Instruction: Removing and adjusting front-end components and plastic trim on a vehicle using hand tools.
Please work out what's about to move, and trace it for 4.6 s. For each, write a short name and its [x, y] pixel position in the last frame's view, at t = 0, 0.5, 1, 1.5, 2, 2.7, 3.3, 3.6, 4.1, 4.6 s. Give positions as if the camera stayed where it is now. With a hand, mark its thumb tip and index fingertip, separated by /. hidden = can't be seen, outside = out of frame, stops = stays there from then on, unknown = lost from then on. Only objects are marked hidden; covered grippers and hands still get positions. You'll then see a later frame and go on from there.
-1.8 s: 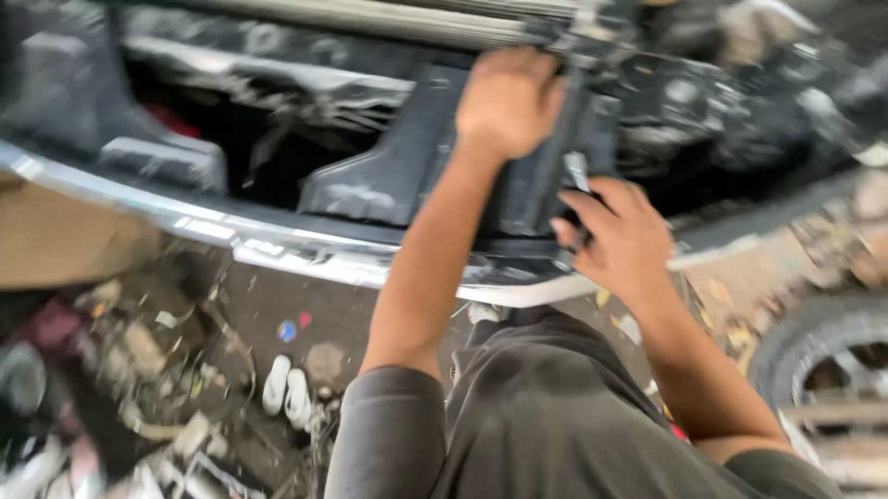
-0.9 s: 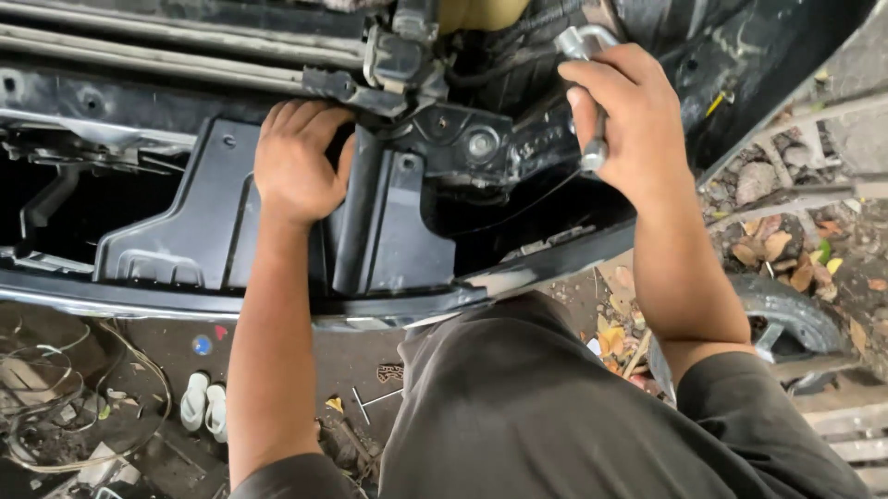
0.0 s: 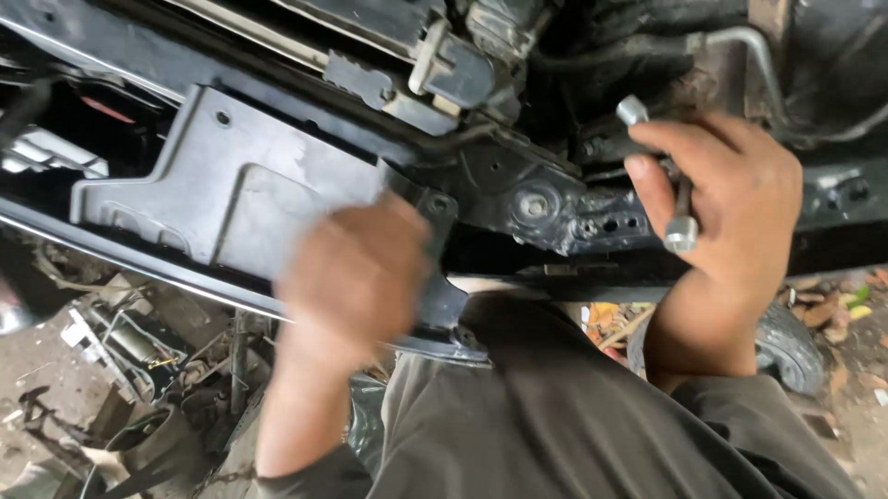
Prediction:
three-way metal socket wrench: [676, 173] [667, 185] [668, 187] [667, 187] [668, 186] [671, 185] [668, 185] [669, 184] [677, 179] [702, 183]
chrome grille with black plastic top cover: [201, 229] [188, 235] [188, 240] [197, 245] [195, 243] [200, 254] stops
left hand: [410, 232]/[408, 235] [517, 277]/[513, 255] [514, 278]/[507, 262] [516, 281]/[507, 268] [529, 311]/[532, 286] [570, 292]/[580, 261] [585, 317]/[579, 287] [587, 315]/[578, 287] [590, 312]/[581, 287] [599, 297]/[591, 278]
right hand: [628, 163]/[646, 130] [608, 189]/[626, 151] [611, 192]/[631, 145] [611, 194]/[631, 144] [611, 198]/[629, 140] [611, 190]/[636, 139] [608, 191]/[632, 139] [609, 191]/[633, 139] [610, 185]/[636, 130] [636, 194]/[649, 130]

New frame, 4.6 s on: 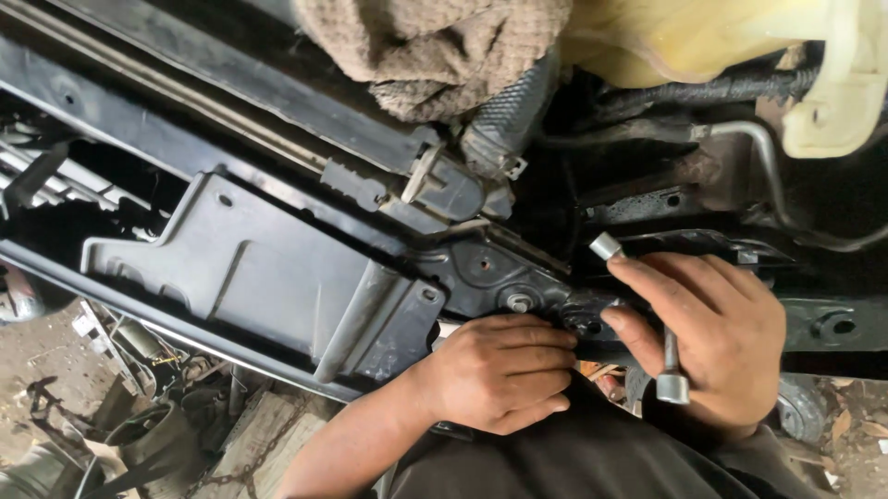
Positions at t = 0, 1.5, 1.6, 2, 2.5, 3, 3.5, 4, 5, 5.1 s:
three-way metal socket wrench: [669, 313] [679, 328] [677, 326] [657, 329] [630, 324] [539, 358] [434, 347] stops
chrome grille with black plastic top cover: [198, 302] [198, 302] [198, 302] [198, 302] [198, 302] [175, 311] [178, 308] stops
left hand: [567, 402]/[562, 380] [585, 380]/[575, 368] [584, 380]/[573, 366] [573, 405]/[557, 389] [365, 387]/[352, 366] [179, 225]/[125, 183] [203, 192]/[132, 144] [207, 195]/[150, 129] [205, 195]/[172, 135] [209, 192]/[180, 136]
right hand: [608, 308]/[622, 254] [620, 348]/[638, 312] [617, 350]/[634, 314] [605, 340]/[616, 316] [600, 311]/[607, 305] [521, 332]/[514, 326] [410, 332]/[396, 321] [425, 339]/[404, 327] [426, 329]/[408, 324] [422, 335]/[403, 331]

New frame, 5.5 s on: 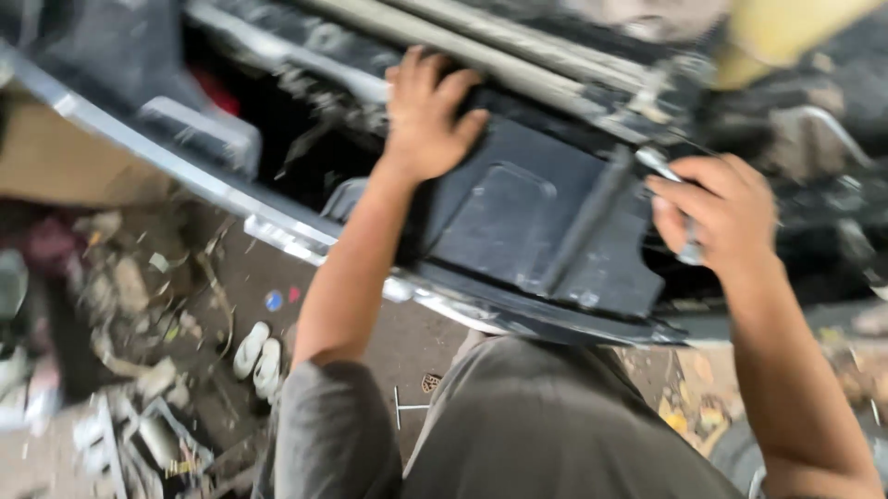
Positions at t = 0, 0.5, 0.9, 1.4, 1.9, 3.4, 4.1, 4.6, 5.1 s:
three-way metal socket wrench: [685, 202] [675, 201] [691, 192] [687, 190] [694, 182] [693, 202] [684, 197] stops
left hand: [481, 117]/[474, 73] [481, 124]/[474, 80] [477, 120]/[472, 78] [478, 120]/[473, 78] [478, 119]/[473, 77] [475, 134]/[453, 155] [485, 108]/[446, 129] [478, 121]/[446, 135] [480, 113]/[449, 94]
right hand: [664, 197]/[655, 187] [649, 203]/[651, 190] [650, 198]/[663, 171] [645, 201]/[660, 177] [650, 195]/[669, 165] [653, 211]/[659, 189] [651, 199]/[658, 175] [662, 198]/[666, 187] [656, 198]/[664, 180]

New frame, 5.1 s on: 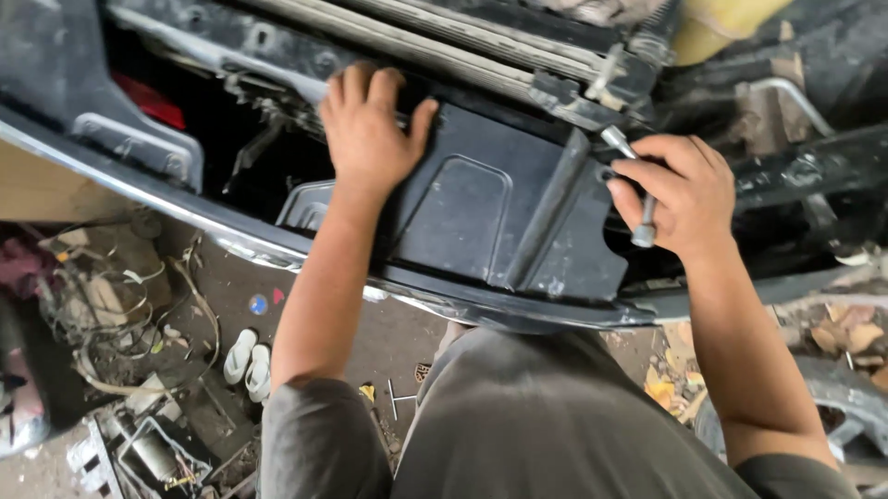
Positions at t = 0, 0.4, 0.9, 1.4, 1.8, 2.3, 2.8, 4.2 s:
three-way metal socket wrench: [644, 182] [645, 181] [639, 183] [650, 177] [656, 170] [655, 174] [657, 180] [803, 157]
chrome grille with black plastic top cover: [361, 244] [367, 243] [367, 269] [370, 273] [369, 286] [369, 292] [376, 283] [545, 267]
left hand: [432, 106]/[397, 89] [430, 96]/[400, 57] [558, 281]/[546, 230] [585, 355]/[583, 312] [591, 360]/[583, 318] [598, 383]/[592, 353] [580, 356]/[593, 341] [836, 276]/[816, 280]
right hand: [615, 184]/[621, 166] [618, 184]/[619, 170] [621, 185]/[624, 178] [634, 188]/[636, 175] [635, 186]/[640, 174] [630, 188]/[639, 176] [626, 189]/[637, 180] [780, 155]/[760, 141]

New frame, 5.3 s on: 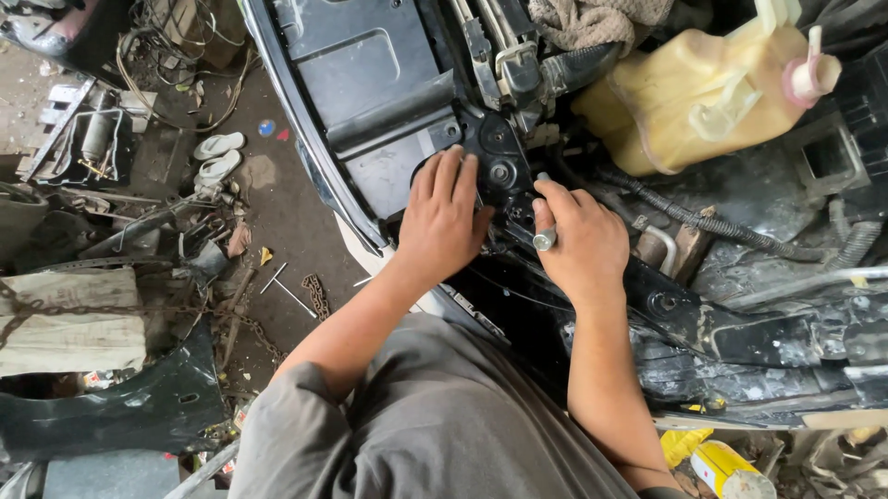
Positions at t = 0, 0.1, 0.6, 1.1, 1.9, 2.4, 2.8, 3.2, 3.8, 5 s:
three-way metal socket wrench: [552, 219] [553, 219] [553, 220] [544, 219] [545, 220] [557, 220] [557, 221] [540, 177] [478, 126] [491, 126]
chrome grille with black plastic top cover: [333, 90] [331, 92] [335, 91] [340, 85] [362, 119] [365, 140] [363, 139] [310, 105] [229, 101] [202, 78]
left hand: [491, 213]/[480, 164] [482, 216]/[468, 161] [315, 167]/[299, 152] [336, 169]/[314, 150] [342, 171]/[315, 150] [358, 175]/[330, 135] [385, 180]/[378, 143] [375, 189]/[368, 149] [364, 202]/[364, 172] [356, 204]/[359, 173]
right hand: [538, 202]/[539, 183] [538, 203]/[541, 184] [538, 204]/[542, 185] [531, 201]/[541, 183] [525, 202]/[534, 183] [541, 210]/[547, 196] [547, 214]/[551, 200] [527, 169]/[523, 155] [469, 130]/[468, 116] [485, 134]/[481, 128]

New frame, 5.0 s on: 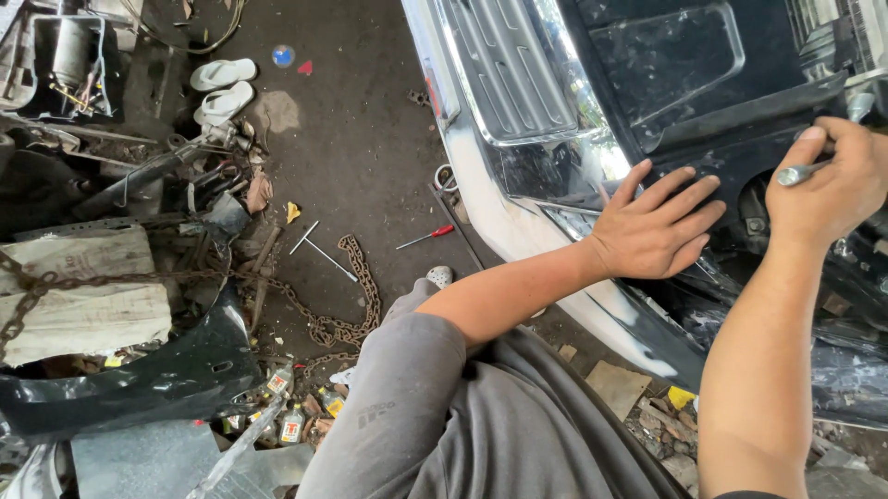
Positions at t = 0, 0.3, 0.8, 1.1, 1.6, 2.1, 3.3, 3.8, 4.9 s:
three-way metal socket wrench: [832, 150] [833, 152] [814, 164] [816, 158] [814, 159] [825, 163] [838, 170] [831, 171] outside
chrome grille with black plastic top cover: [597, 76] [593, 76] [590, 78] [586, 67] [584, 49] [579, 45] [608, 32] [623, 35] [579, 23]
left hand: [703, 237]/[719, 203] [698, 246]/[710, 215] [681, 297]/[701, 289] [678, 293]/[717, 286] [659, 303]/[699, 269] [648, 301]/[690, 269] [632, 294]/[669, 264] [639, 289]/[671, 264] [608, 292]/[638, 280]
right hand: [815, 156]/[812, 148] [811, 156]/[815, 160] [793, 165]/[797, 169] [794, 164]/[798, 167] [795, 161]/[802, 165] [810, 159]/[811, 160] [826, 149]/[827, 166] [818, 153]/[818, 168] outside

